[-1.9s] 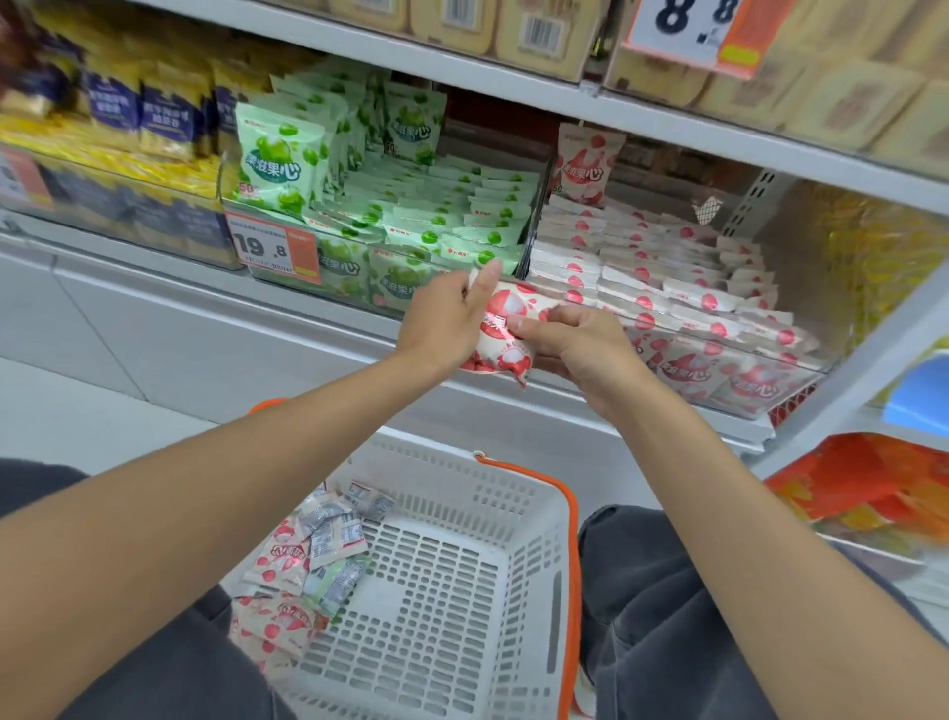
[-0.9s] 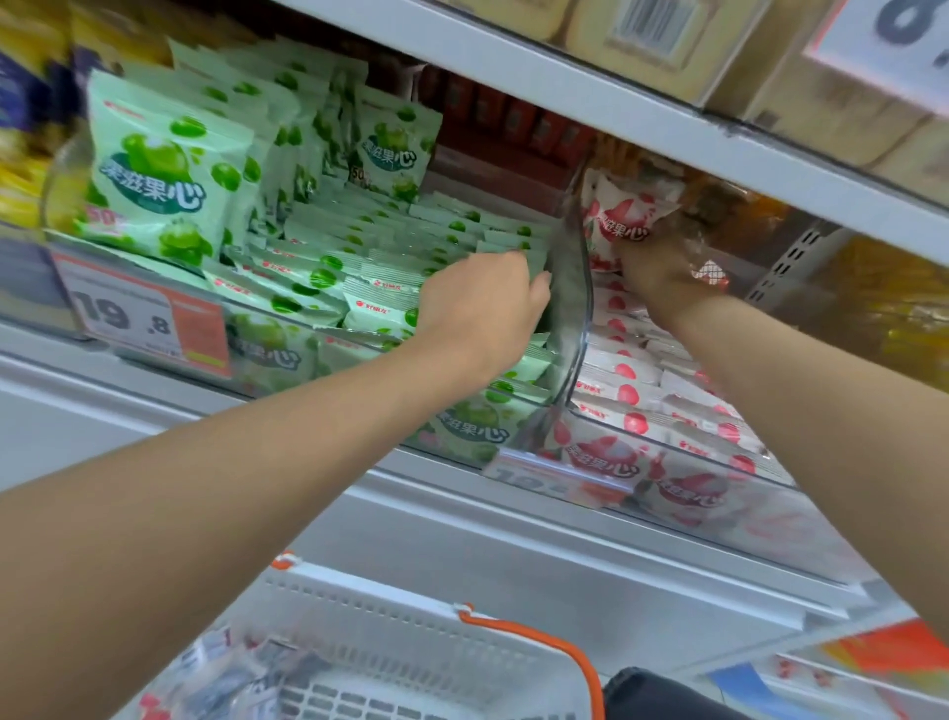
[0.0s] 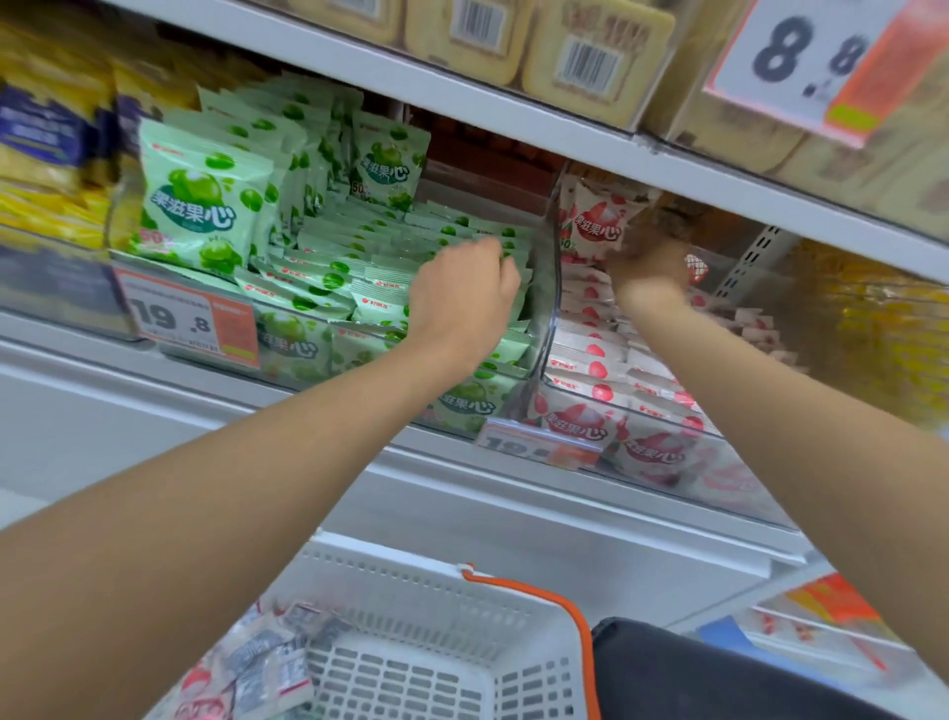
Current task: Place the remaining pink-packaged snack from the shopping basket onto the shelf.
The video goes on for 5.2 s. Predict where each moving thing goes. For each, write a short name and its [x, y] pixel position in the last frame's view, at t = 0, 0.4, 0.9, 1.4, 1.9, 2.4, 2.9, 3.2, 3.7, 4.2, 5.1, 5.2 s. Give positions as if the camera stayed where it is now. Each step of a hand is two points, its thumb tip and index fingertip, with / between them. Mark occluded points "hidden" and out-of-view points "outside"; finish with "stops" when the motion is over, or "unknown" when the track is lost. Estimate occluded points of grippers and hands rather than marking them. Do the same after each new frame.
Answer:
pink and white snack packet: [242, 684] [242, 684] [242, 684] [256, 640] outside [500, 639] [508, 519] [526, 500] [633, 313] [599, 228] stops
left hand: [501, 250]/[491, 278] [467, 423]/[464, 451] outside/[245, 661] [211, 691]/[254, 650] [379, 648]/[368, 661] [490, 498]/[466, 554] [414, 431]/[446, 479] [435, 427]/[441, 500] [502, 265]/[492, 302] [501, 283]/[498, 305] [523, 268]/[503, 307] [521, 267]/[503, 307]
right hand: [610, 254]/[619, 239] [547, 454]/[540, 451] outside [417, 719]/[414, 714] [449, 671]/[406, 590] [476, 554]/[464, 590] [506, 525]/[498, 489] [531, 457]/[528, 450] [631, 326]/[625, 332] [609, 257]/[602, 256] [591, 236]/[609, 246] [586, 240]/[605, 249]

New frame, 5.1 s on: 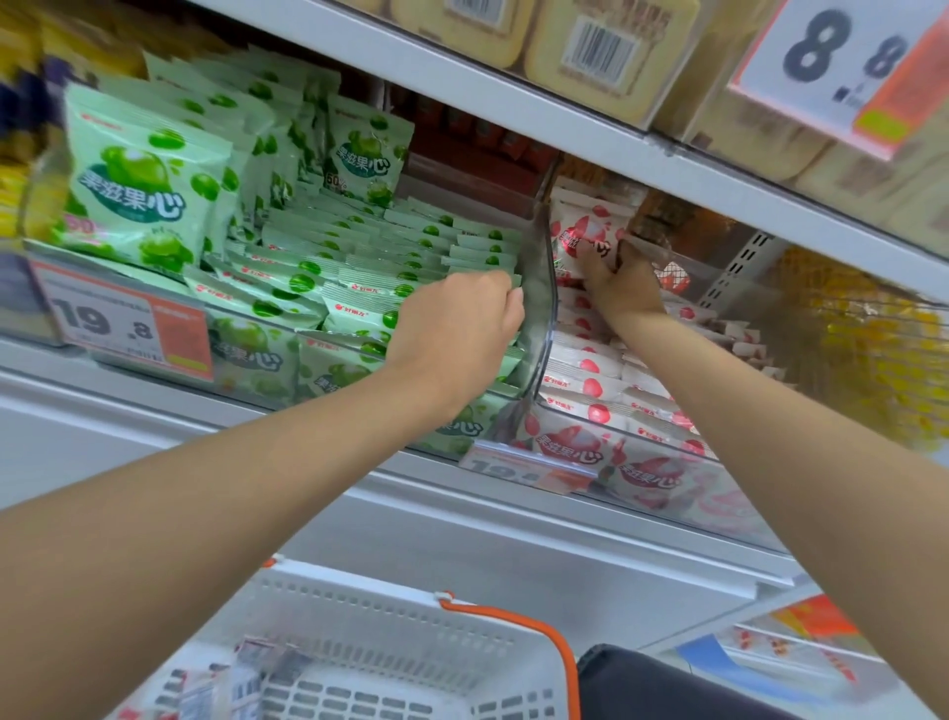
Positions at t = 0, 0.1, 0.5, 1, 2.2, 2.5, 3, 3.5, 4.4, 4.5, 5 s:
pink and white snack packet: [222, 693] [222, 693] [222, 693] [222, 693] [396, 652] [459, 492] [561, 381] [617, 237] [589, 245] [590, 237] [595, 257]
left hand: [516, 276]/[493, 317] [514, 275]/[492, 317] [526, 298]/[506, 347] [272, 655]/[260, 681] [409, 605]/[395, 634] [463, 426]/[436, 457] [565, 347]/[516, 414] [508, 268]/[485, 296] [506, 273]/[484, 304] stops
right hand: [584, 243]/[600, 253] [578, 246]/[596, 256] [607, 327]/[596, 318] [448, 652]/[418, 646] [466, 662]/[451, 586] [500, 556]/[485, 541] [550, 449]/[548, 422] [605, 271]/[616, 263] [614, 255]/[618, 243] [615, 249]/[619, 240] [604, 261]/[611, 270]

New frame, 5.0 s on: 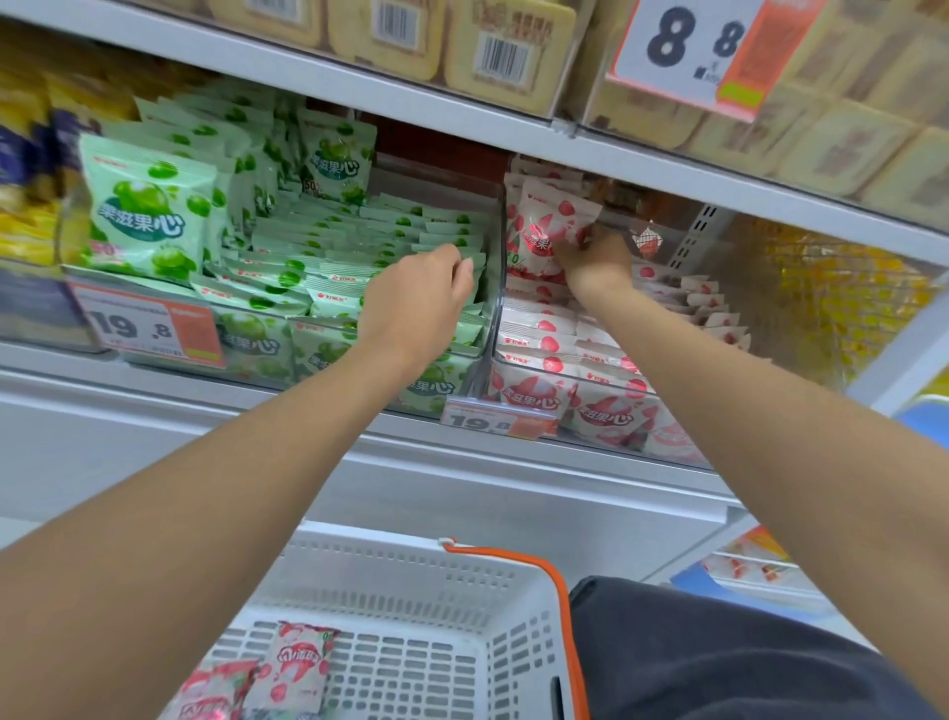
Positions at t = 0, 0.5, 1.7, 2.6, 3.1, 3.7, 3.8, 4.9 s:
pink and white snack packet: [294, 667] [294, 667] [294, 667] [319, 674] [420, 651] [493, 413] [493, 402] [547, 227]
left hand: [462, 253]/[446, 287] [462, 252]/[446, 286] [287, 655]/[275, 651] [304, 693]/[301, 626] [422, 641]/[401, 634] [447, 387]/[458, 443] [441, 371]/[440, 440] [454, 282]/[443, 316]
right hand: [558, 232]/[569, 240] [557, 234]/[560, 249] [424, 658]/[419, 659] [426, 697]/[423, 711] [446, 599]/[452, 586] [493, 436]/[491, 422] [479, 466]/[475, 429] [541, 259]/[558, 253]

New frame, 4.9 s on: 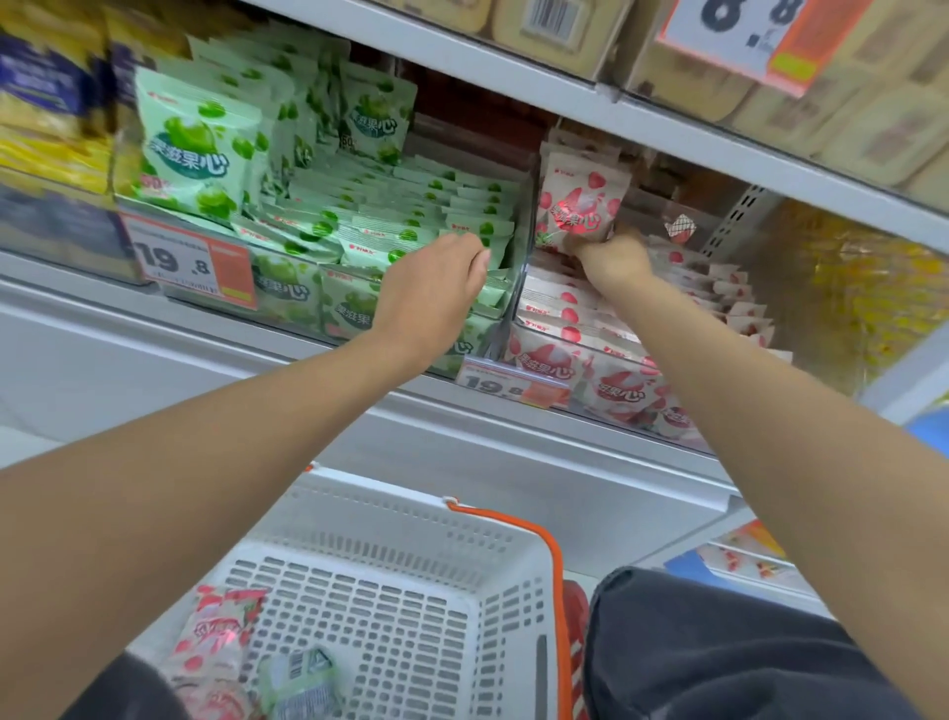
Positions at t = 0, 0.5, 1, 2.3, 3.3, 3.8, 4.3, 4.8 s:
pink and white snack packet: [214, 635] [214, 635] [214, 635] [440, 509] [623, 214] [579, 211] stops
left hand: [482, 244]/[468, 277] [481, 251]/[473, 268] [352, 507]/[348, 518] [458, 479]/[454, 443] [488, 250]/[478, 263] [483, 254]/[478, 265] [480, 252]/[481, 259] [367, 489]/[370, 503]
right hand: [570, 232]/[588, 228] [597, 251]/[617, 238] [451, 518]/[437, 520] [473, 523]/[484, 520] [615, 241]/[622, 231] [585, 234]/[614, 232] [587, 246]/[611, 234] [438, 508]/[433, 494]

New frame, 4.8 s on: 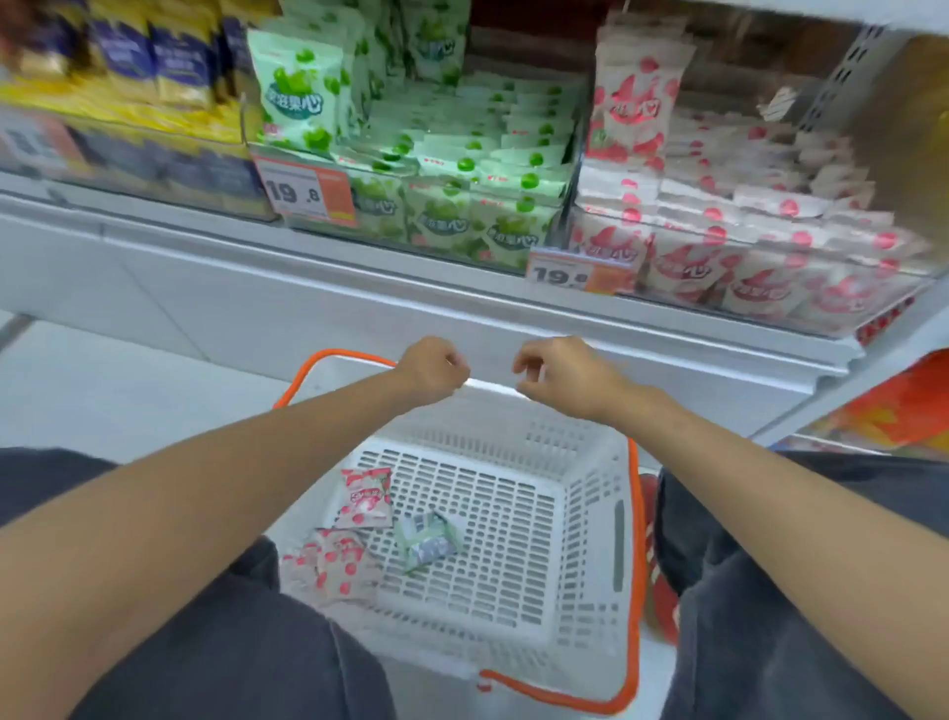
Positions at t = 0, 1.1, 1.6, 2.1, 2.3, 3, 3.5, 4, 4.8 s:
pink and white snack packet: [341, 566] [381, 528] [528, 355] [589, 253] [619, 206] [639, 115] stops
pink and white snack packet: hidden hidden [380, 533] [380, 533] [380, 533] [380, 533] [380, 533] [386, 536] [467, 401]
left hand: [461, 372]/[465, 383] [392, 527]/[378, 504] [507, 310]/[513, 341] [520, 252]/[533, 276] [532, 207]/[551, 236] [525, 191]/[537, 205] [512, 309]/[525, 328] [374, 538]/[364, 510] [477, 385]/[482, 372]
right hand: [521, 382]/[516, 372] [530, 506]/[537, 498] [533, 367]/[531, 358] [599, 251]/[610, 247] [607, 238]/[625, 228] [662, 129]/[663, 114] [590, 264]/[568, 264] [509, 462]/[498, 468] [492, 407]/[501, 392]

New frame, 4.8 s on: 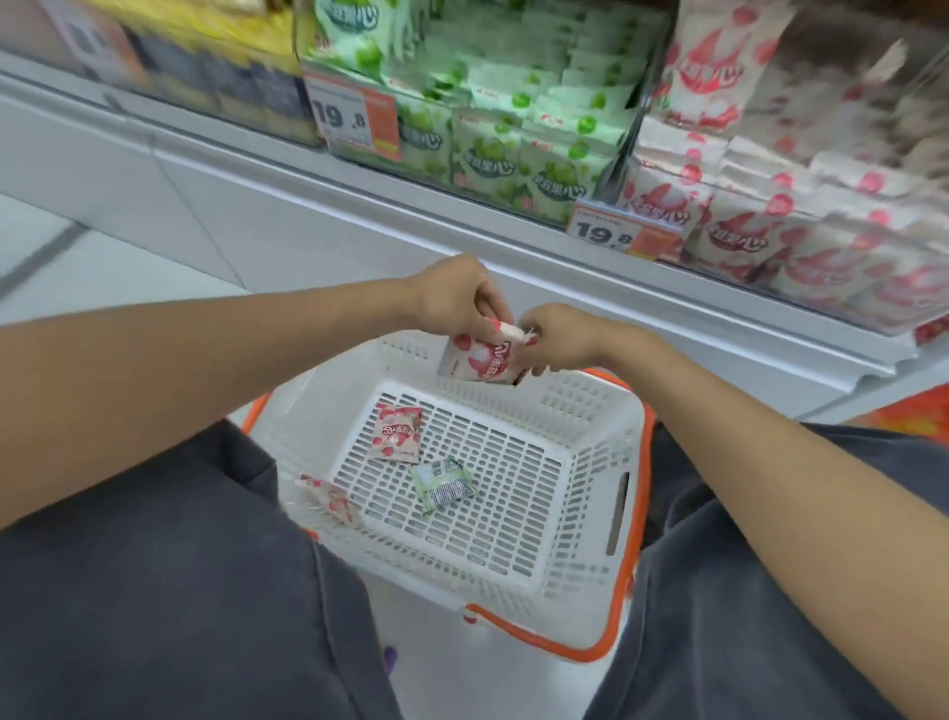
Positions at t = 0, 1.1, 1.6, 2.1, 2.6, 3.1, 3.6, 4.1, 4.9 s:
pink and white snack packet: [486, 355] [705, 75] [709, 70] [712, 78] [713, 97] stops
pink and white snack packet: [396, 432] [396, 432] [396, 432] [396, 432] [396, 432] [396, 432] [408, 430] [499, 358] [605, 132]
left hand: [498, 340]/[504, 328] [658, 18]/[637, 71] [620, 79]/[605, 99] [616, 100]/[608, 112] [572, 176]/[573, 192] [413, 363]/[413, 374] [405, 461]/[388, 464] [482, 347]/[484, 344] [569, 74]/[560, 159]
right hand: [510, 364]/[521, 351] [712, 105]/[690, 123] [722, 84]/[720, 108] [726, 112]/[766, 75] [729, 124]/[749, 74] [511, 385]/[503, 393] [531, 430]/[526, 434] [504, 377]/[499, 348] [610, 114]/[594, 171]

